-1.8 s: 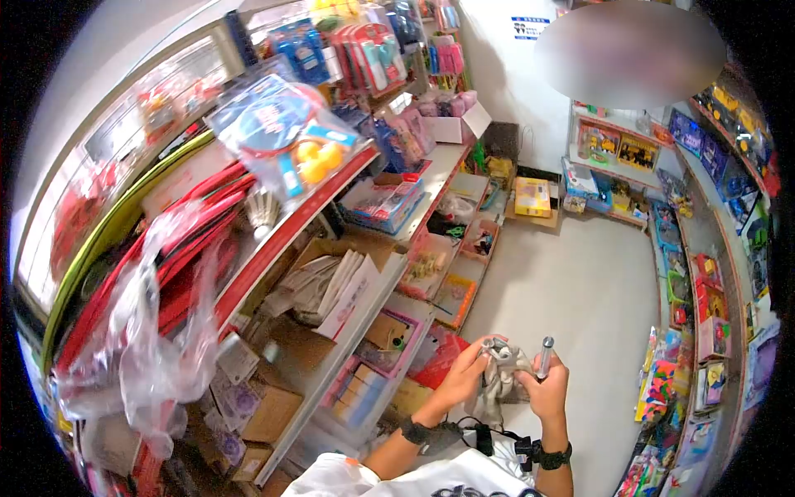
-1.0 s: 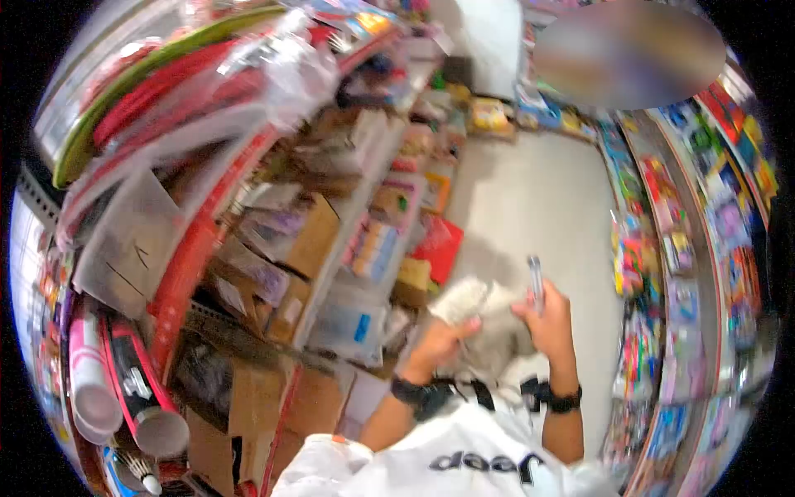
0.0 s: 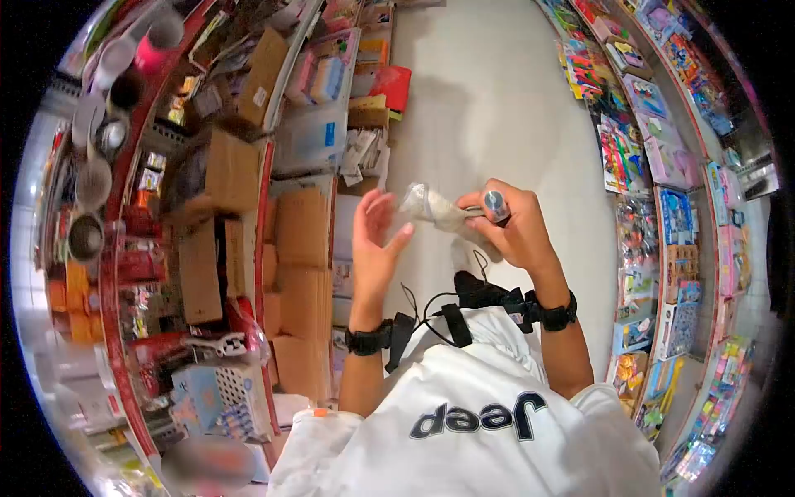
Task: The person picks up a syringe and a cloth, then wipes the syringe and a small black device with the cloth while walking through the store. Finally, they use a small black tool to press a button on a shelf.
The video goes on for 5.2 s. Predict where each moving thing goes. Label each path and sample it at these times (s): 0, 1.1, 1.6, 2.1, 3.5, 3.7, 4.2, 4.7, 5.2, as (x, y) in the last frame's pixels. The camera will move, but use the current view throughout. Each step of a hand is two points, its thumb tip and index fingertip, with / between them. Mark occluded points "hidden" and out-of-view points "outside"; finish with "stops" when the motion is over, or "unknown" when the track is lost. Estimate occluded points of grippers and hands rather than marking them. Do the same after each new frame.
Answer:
gray cleaning cloth: (445, 214) (547, 475) (561, 494) outside outside outside outside outside outside
clear plastic syringe: (496, 206) (598, 466) outside outside outside outside outside outside (504, 483)
left hand: (412, 225)/(389, 194) (524, 480)/(524, 474) outside/(539, 494) outside outside outside outside outside outside
right hand: (475, 222)/(494, 217) (566, 469)/(578, 472) outside outside outside outside outside (517, 494)/outside (509, 483)/(502, 483)

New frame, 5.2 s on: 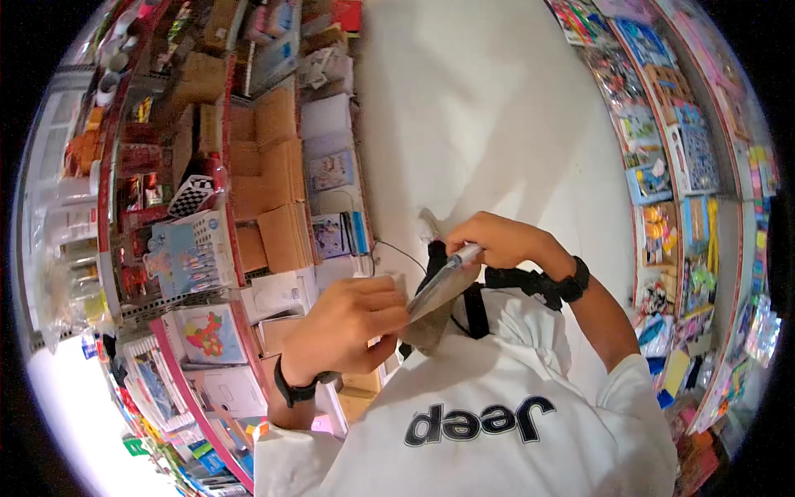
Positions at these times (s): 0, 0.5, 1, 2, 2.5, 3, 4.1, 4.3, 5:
gray cleaning cloth: (430, 308) (345, 245) (260, 244) (251, 245) (245, 224) (223, 195) (244, 205) (242, 194) (242, 171)
clear plastic syringe: (462, 257) (401, 188) (266, 175) (242, 210) (243, 216) (229, 218) (291, 193) (275, 172) (249, 110)
left hand: (389, 332)/(386, 328) (320, 279)/(307, 281) (276, 282)/(265, 281) (242, 220)/(243, 216) (239, 199)/(252, 199) (233, 210)/(225, 204) (218, 217)/(226, 216) (220, 207)/(228, 206) (209, 162)/(223, 158)
right hand: (471, 259)/(456, 255) (415, 178)/(396, 180) (264, 186)/(255, 181) (239, 212)/(232, 211) (241, 214)/(229, 208) (235, 213)/(220, 200) (286, 189)/(281, 181) (272, 164)/(262, 163) (250, 138)/(246, 133)

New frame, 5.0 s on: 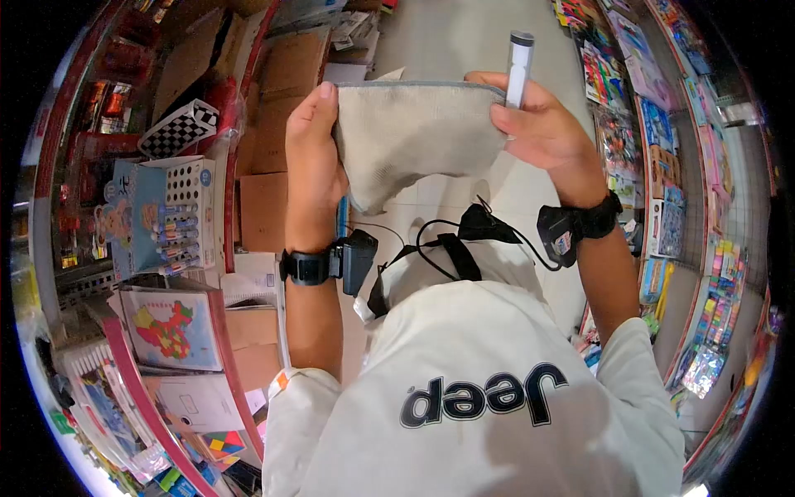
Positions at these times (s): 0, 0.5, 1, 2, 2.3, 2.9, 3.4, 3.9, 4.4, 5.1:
gray cleaning cloth: (416, 134) (454, 138) (421, 177) (404, 157) (407, 135) (420, 96) (442, 133) (406, 281) (358, 339) (404, 394)
clear plastic syringe: (517, 72) (547, 60) (535, 126) (525, 114) (545, 110) (609, 70) (590, 97) (433, 225) (400, 348) (418, 438)
left hand: (330, 84)/(359, 92) (395, 178)/(409, 149) (360, 151)/(389, 142) (350, 135)/(368, 134) (354, 126)/(356, 124) (333, 52)/(343, 58) (378, 135)/(345, 90) (433, 256)/(423, 254) (322, 343)/(349, 320) (406, 393)/(411, 394)
right hand: (501, 109)/(457, 86) (534, 80)/(502, 67) (511, 125)/(496, 133) (498, 126)/(487, 131) (483, 116)/(487, 113) (526, 60)/(527, 46) (519, 88)/(528, 71) (419, 235)/(415, 223) (418, 353)/(420, 348) (422, 445)/(431, 437)

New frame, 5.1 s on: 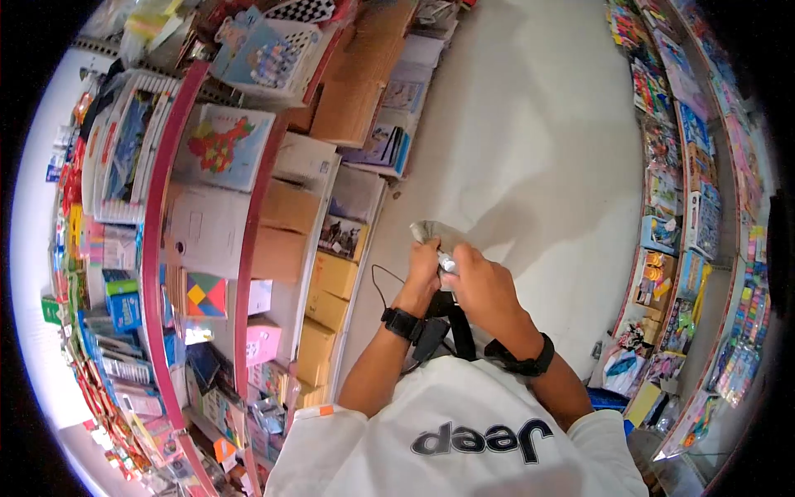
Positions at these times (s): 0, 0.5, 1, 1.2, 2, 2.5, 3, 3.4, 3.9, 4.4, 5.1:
gray cleaning cloth: (437, 236) (358, 293) (299, 336) (300, 350) (337, 402) (356, 385) (301, 400) (288, 432) (298, 468) (272, 482) (277, 492)
clear plastic syringe: (446, 262) (360, 345) (297, 399) (298, 417) (346, 441) (364, 412) (305, 435) (287, 453) (296, 495) (287, 496) outside
small black laser pointer: hidden hidden hidden hidden hidden hidden hidden (239, 462) (239, 462) (239, 462) (302, 443)
left hand: (439, 236)/(445, 239) (363, 284)/(368, 289) (298, 334)/(302, 331) (292, 348)/(298, 340) (335, 401)/(341, 392) (352, 384)/(355, 381) (297, 397)/(300, 396) (285, 429)/(290, 430) (294, 468)/(297, 466) (271, 484)/(273, 481) (277, 488)/(276, 485)
right hand: (449, 278)/(463, 262) (369, 359)/(379, 358) (312, 414)/(314, 408) (315, 437)/(298, 406) (354, 456)/(350, 447) (371, 423)/(379, 423) (310, 446)/(320, 447) (286, 459)/(296, 460) outside outside (239, 473)/(232, 465)

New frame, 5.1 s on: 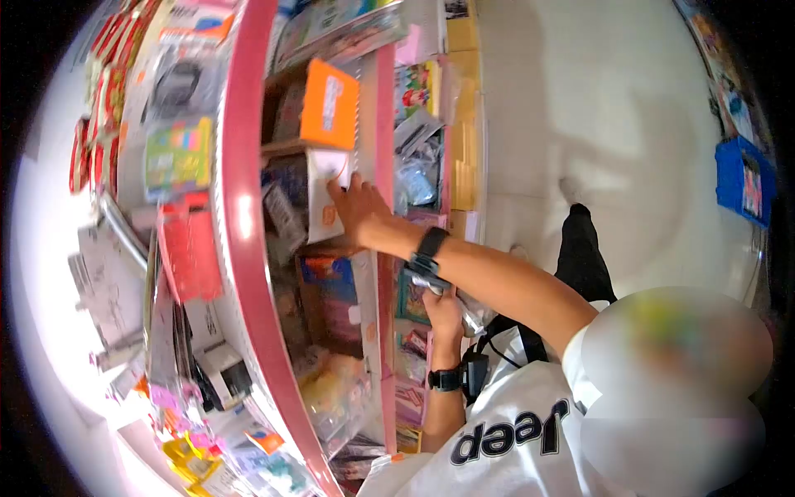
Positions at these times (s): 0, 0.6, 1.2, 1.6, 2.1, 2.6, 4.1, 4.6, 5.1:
gray cleaning cloth: (450, 296) (540, 117) (495, 105) (493, 107) (495, 105) (498, 101) (495, 107) stops
clear plastic syringe: (470, 317) (547, 138) hidden hidden hidden hidden hidden hidden hidden
small black laser pointer: (493, 127) (561, 97) (489, 71) (489, 52) (496, 45) (498, 42) (504, 41) (492, 55) (503, 57)
left hand: (450, 278)/(448, 268) (538, 112)/(537, 117) (485, 95)/(481, 98) (483, 102)/(485, 107) (484, 101)/(489, 103) (487, 96)/(490, 98) (486, 102)/(484, 104) stops
right hand: (349, 232)/(335, 202) (559, 97)/(555, 96) (492, 68)/(489, 75) (494, 53)/(491, 57) (500, 46)/(499, 52) (501, 43)/(499, 50) (508, 42)/(505, 47) (492, 57)/(495, 56) (503, 60)/(507, 57)

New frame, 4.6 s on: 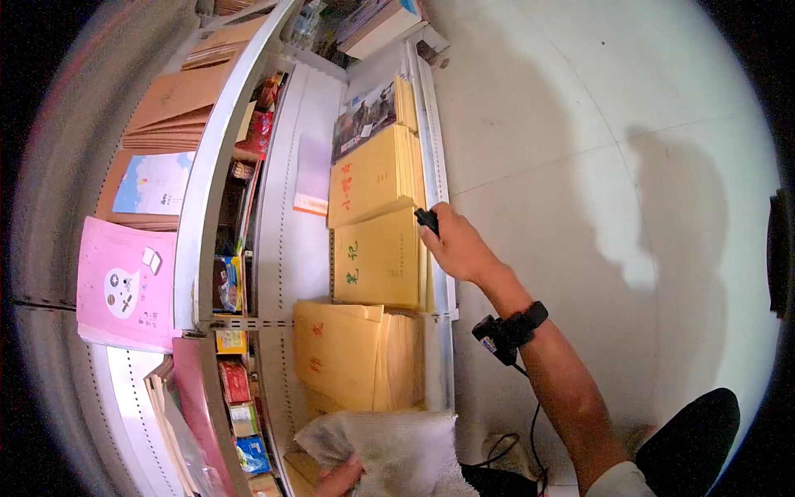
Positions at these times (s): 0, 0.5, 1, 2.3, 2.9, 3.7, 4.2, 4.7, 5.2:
small black laser pointer: (427, 220) (469, 207) (472, 207) hidden hidden hidden hidden hidden hidden
right hand: (423, 231)/(436, 219) (468, 219)/(480, 206) (472, 219)/(485, 209) unknown

